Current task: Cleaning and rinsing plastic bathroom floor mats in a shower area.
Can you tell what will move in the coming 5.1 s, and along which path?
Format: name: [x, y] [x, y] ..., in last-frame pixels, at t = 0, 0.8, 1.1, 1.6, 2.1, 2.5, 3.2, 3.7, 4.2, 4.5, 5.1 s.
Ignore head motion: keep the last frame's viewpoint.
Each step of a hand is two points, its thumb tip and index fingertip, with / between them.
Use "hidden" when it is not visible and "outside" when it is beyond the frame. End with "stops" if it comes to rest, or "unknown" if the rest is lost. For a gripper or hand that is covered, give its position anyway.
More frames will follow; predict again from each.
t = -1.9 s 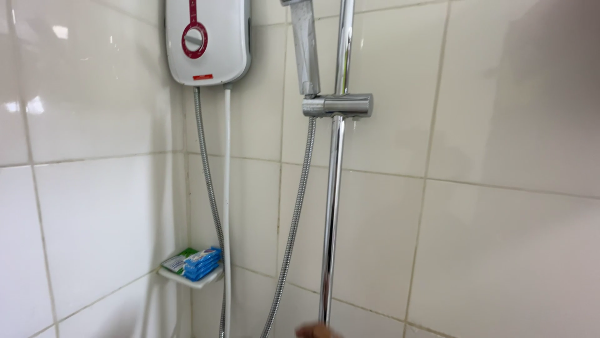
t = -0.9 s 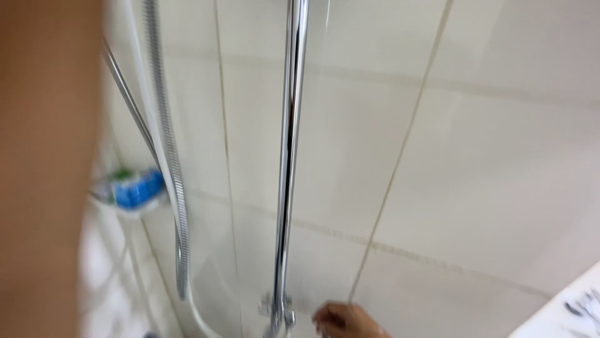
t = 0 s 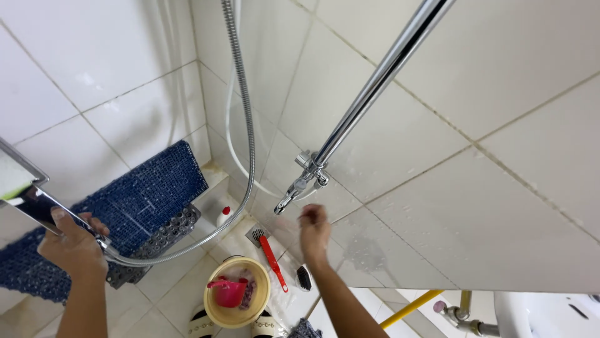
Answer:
chrome handheld shower head: [23, 192] [61, 221] [81, 229] [87, 230] [94, 232] [84, 235] [92, 211] [94, 217] [146, 231] [136, 229] [115, 237]
chrome faucet valve knob: [321, 179] [305, 176] [296, 179] [297, 177] [290, 177] [282, 174] [282, 164] [286, 156] [284, 162] [253, 191] [253, 191]
left hand: [59, 210]/[79, 219] [111, 235]/[114, 243] [127, 243]/[128, 254] [131, 239]/[131, 248] [134, 238]/[132, 242] [122, 233]/[114, 234] [112, 206]/[130, 225] [118, 218]/[124, 219] [168, 232]/[170, 230] [159, 229]/[160, 226] [95, 230]/[131, 221]
right hand: [305, 217]/[306, 210] [288, 161]/[302, 159] [290, 171]/[297, 154] [291, 172]/[296, 155] [291, 170]/[297, 148] [287, 167]/[292, 147] [278, 157]/[289, 143] [284, 143]/[294, 145] [285, 141]/[294, 143] [279, 174]/[296, 162] [137, 254]/[144, 233]

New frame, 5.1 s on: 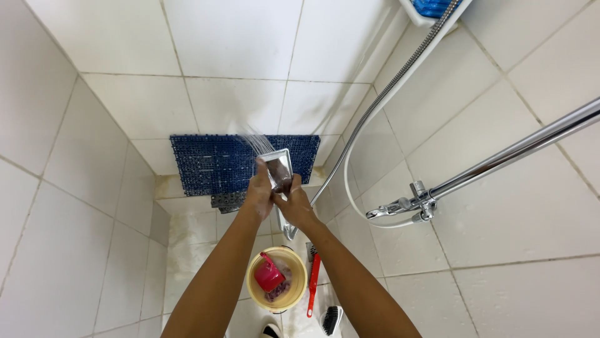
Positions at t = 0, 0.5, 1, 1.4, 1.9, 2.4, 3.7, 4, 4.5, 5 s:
chrome handheld shower head: [277, 175] [304, 191] [261, 203] [222, 217] [228, 228] [308, 217] [278, 181] [203, 180] [171, 181] [193, 189]
left hand: [263, 159]/[282, 168] [291, 158]/[296, 154] [236, 186]/[244, 182] [214, 192]/[221, 188] [222, 198]/[229, 194] [284, 202]/[292, 197] [256, 183]/[266, 183] [202, 175]/[210, 168] [164, 180]/[163, 179] [184, 177]/[191, 174]
right hand: [273, 194]/[285, 182] [303, 207]/[317, 190] [264, 218]/[274, 203] [229, 231]/[235, 212] [232, 243]/[237, 226] [301, 231]/[312, 222] [271, 199]/[283, 187] [207, 199]/[213, 181] [175, 200]/[180, 182] [196, 209]/[202, 191]

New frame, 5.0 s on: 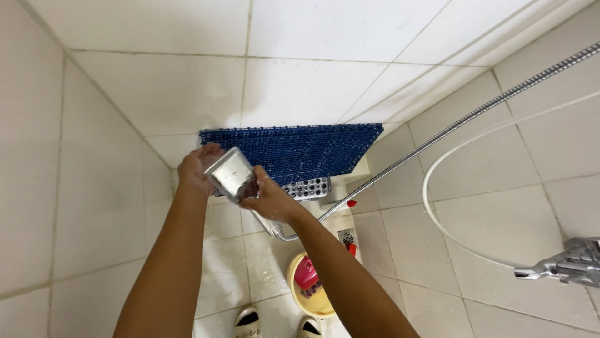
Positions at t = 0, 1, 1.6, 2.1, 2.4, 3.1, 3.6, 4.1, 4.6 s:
chrome handheld shower head: [234, 177] [322, 191] [327, 168] [368, 178] [356, 173] [360, 147] [383, 153] [333, 147] [332, 142]
blue plastic grid mat: [291, 153] [291, 153] [291, 153] [291, 153] [291, 153] [285, 129] [302, 158] stops
left hand: [201, 149]/[211, 146] [325, 201]/[325, 214] [304, 150]/[321, 151] [291, 134]/[292, 127] [218, 109]/[188, 90] [262, 123]/[264, 113] [279, 166]/[283, 160] [274, 161]/[279, 154] [276, 160]/[280, 150]
right hand: [240, 206]/[245, 180] [322, 158]/[314, 162] [327, 195]/[339, 189] [356, 193]/[360, 203] [339, 189]/[342, 195] [336, 171]/[343, 175] [367, 177]/[376, 191] [335, 177]/[350, 190] [331, 171]/[344, 182]

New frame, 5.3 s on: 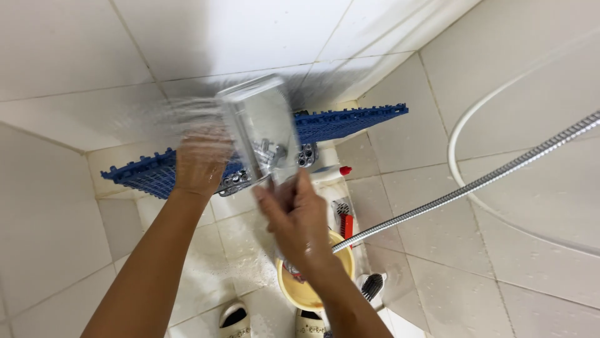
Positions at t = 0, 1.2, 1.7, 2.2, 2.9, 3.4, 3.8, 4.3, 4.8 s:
chrome handheld shower head: [262, 134] [442, 182] [401, 180] [266, 180] [248, 154] [410, 173] [416, 185] [331, 170] [323, 164]
blue plastic grid mat: [253, 146] [243, 122] [232, 110] [241, 103] [241, 103] [241, 103] [263, 104] [249, 108] [249, 108]
blue plastic grid mat: hidden [238, 92] [236, 71] [239, 67] [239, 67] [239, 67] [269, 69] [260, 72] [260, 72]
left hand: [225, 147]/[224, 139] [224, 122]/[224, 104] [211, 110]/[215, 87] [178, 119]/[191, 127] [217, 109]/[226, 108] [253, 110]/[258, 99] [245, 107]/[246, 87] [262, 98]/[273, 103] [254, 66]/[264, 72]
right hand: [261, 188]/[280, 194] [403, 197]/[404, 207] [365, 199]/[368, 206] [258, 219]/[274, 217] [237, 192]/[254, 195] [364, 176]/[367, 180] [383, 195]/[386, 202] [310, 199]/[319, 199] [295, 188]/[309, 188]

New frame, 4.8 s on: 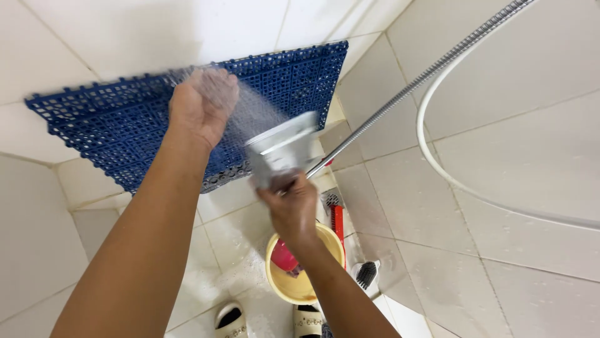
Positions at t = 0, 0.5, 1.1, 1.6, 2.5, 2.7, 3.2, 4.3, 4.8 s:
chrome handheld shower head: [283, 155] [286, 175] [278, 205] [285, 192] [361, 163] [330, 152] [311, 179] [296, 91] [298, 107]
blue plastic grid mat: [197, 117] [225, 189] [216, 201] [216, 201] [216, 201] [216, 201] [216, 201] [236, 184] [233, 191]
blue plastic grid mat: [192, 80] [218, 153] [198, 165] stops
grey rubber suction mat: [225, 177] hidden hidden hidden hidden hidden hidden hidden [213, 137]
left hand: [201, 70]/[211, 74] [210, 182]/[190, 154] [222, 185]/[228, 186] [248, 167]/[255, 161] [385, 180]/[344, 153] [366, 164]/[318, 149] [276, 160]/[284, 170] [217, 121]/[213, 125] [208, 143]/[201, 135]
right hand: [258, 183]/[274, 181] [280, 204]/[292, 199] [295, 224]/[301, 212] [294, 217]/[305, 209] [324, 116]/[317, 120] [331, 130]/[320, 133] [328, 211]/[333, 196] [309, 124]/[318, 108] [307, 133]/[318, 121]

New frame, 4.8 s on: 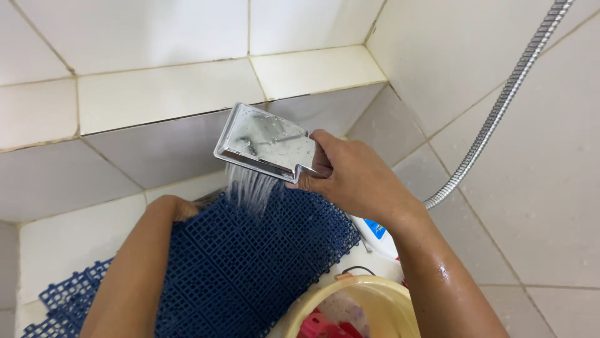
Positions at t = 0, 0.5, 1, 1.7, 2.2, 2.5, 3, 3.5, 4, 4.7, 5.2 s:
chrome handheld shower head: [267, 144] [239, 136] [360, 12] outside [289, 52] [274, 44] [357, 18] [253, 62] [267, 50] [300, 39] [272, 63]
blue plastic grid mat: [230, 272] [230, 262] [207, 199] [245, 286] stops
grey rubber suction mat: [206, 200] [156, 200] [221, 126] [50, 20] [206, 202] [216, 191] [160, 132] [182, 150] [186, 143] [209, 141] [181, 159]
left hand: [197, 209]/[193, 198] [189, 190]/[187, 186] [185, 110]/[172, 96] [33, 3]/outside [175, 161]/[164, 150] [171, 139]/[167, 130] [64, 58]/[70, 38] [118, 105]/[115, 76] [120, 80]/[108, 67] [123, 50]/[142, 53] [134, 75]/[92, 98]
right hand: [288, 188]/[311, 163] [271, 184]/[292, 153] [348, 101]/[392, 100] outside/[509, 17] [299, 130]/[351, 118] [286, 129]/[341, 121] [329, 82]/[386, 86] [279, 140]/[329, 121] [284, 130]/[335, 112] [315, 99]/[375, 84] [293, 129]/[333, 104]

